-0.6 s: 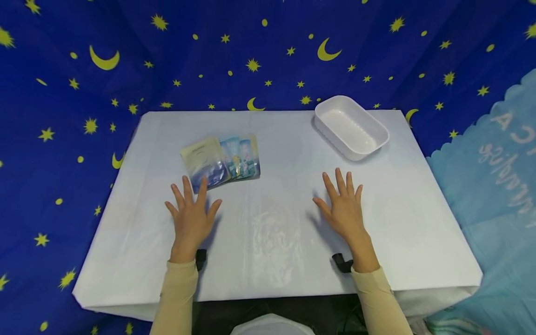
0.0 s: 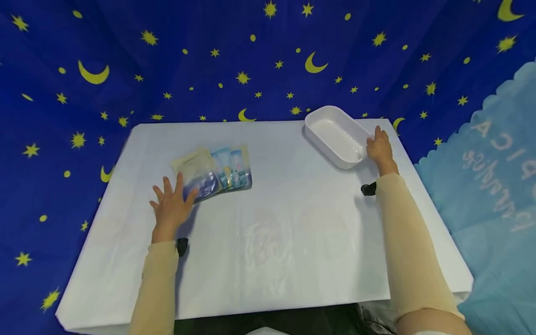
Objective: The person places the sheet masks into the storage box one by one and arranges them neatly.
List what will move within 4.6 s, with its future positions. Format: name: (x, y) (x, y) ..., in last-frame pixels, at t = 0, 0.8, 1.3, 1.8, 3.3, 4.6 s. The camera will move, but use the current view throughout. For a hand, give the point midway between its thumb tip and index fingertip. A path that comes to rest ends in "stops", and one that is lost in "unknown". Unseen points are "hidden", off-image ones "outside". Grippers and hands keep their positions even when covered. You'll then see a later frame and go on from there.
white plastic storage box: (338, 137) (331, 151) (319, 172) (317, 178) (309, 175) (309, 175)
cream and blue mask packet: (197, 175) (197, 175) (197, 175) (195, 174) (192, 164) (300, 178)
left hand: (185, 181) (175, 180) (176, 187) (181, 192) (178, 184) (287, 181)
right hand: (372, 132) (362, 162) (348, 189) (345, 196) (346, 194) (338, 190)

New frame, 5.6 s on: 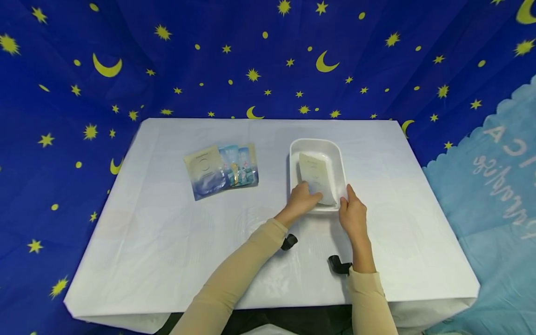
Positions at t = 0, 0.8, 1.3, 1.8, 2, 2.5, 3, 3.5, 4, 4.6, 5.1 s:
cream and blue mask packet: (207, 172) (207, 172) (207, 172) (206, 169) (207, 170) (206, 169) (205, 169) (204, 162) (233, 150) (285, 158) (306, 169)
left hand: (314, 193) (241, 167) (195, 183) (191, 186) (189, 187) (187, 187) (189, 187) (190, 181) (215, 168) (265, 171) (286, 176)

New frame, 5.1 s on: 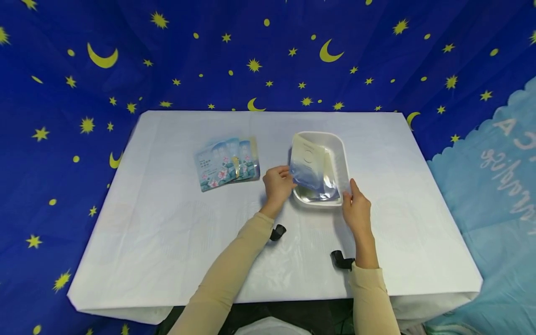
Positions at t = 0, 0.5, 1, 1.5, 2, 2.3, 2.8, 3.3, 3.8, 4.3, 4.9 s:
cream and blue mask packet: (308, 164) (320, 174) stops
blue floral mask packet: (215, 167) (215, 167) (215, 167) (215, 167) (215, 167) (215, 164) (215, 163) (215, 161) (212, 163) (213, 161) (242, 146)
left hand: (288, 171) (305, 177) (308, 178) (240, 164) (198, 175) (196, 178) (197, 179) (200, 178) (198, 177) (197, 172) (223, 159)

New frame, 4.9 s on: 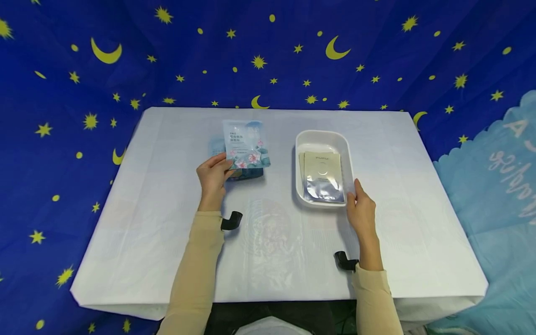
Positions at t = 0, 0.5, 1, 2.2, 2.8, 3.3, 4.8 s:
blue floral mask packet: (245, 144) (297, 155) (314, 171) (324, 179) stops
blue and yellow mask packet: hidden (225, 159) (225, 159) (225, 159) (225, 159) (226, 158) (225, 147)
left hand: (227, 157) (277, 163) (299, 174) (271, 161) (205, 164) (208, 168) (207, 163)

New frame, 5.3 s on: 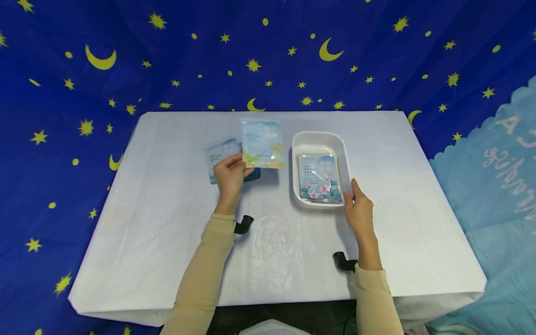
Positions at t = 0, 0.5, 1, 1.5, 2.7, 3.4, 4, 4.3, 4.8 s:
blue and yellow mask packet: (262, 143) (310, 162) (319, 173) (321, 178) stops
blue floral mask packet: (221, 156) (221, 156) (221, 156) (221, 156) (221, 156) (223, 160) (221, 158) (227, 151) (269, 148)
left hand: (242, 159) (289, 170) (303, 176) (302, 176) (200, 174) (206, 177) (204, 172) (210, 167) (251, 163)

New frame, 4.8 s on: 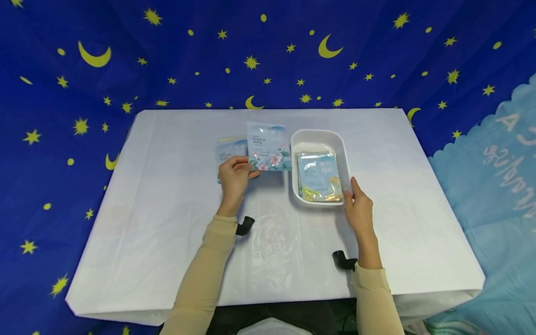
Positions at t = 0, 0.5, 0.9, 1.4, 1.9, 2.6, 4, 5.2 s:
blue floral mask packet: (268, 147) (310, 168) (319, 172) (322, 177) stops
blue floral mask packet: (233, 153) (233, 153) (233, 153) (233, 153) (233, 153) (235, 161) (232, 157) (309, 168)
left hand: (249, 162) (292, 174) (305, 178) (291, 173) (228, 163) (215, 174) (213, 168) (294, 175)

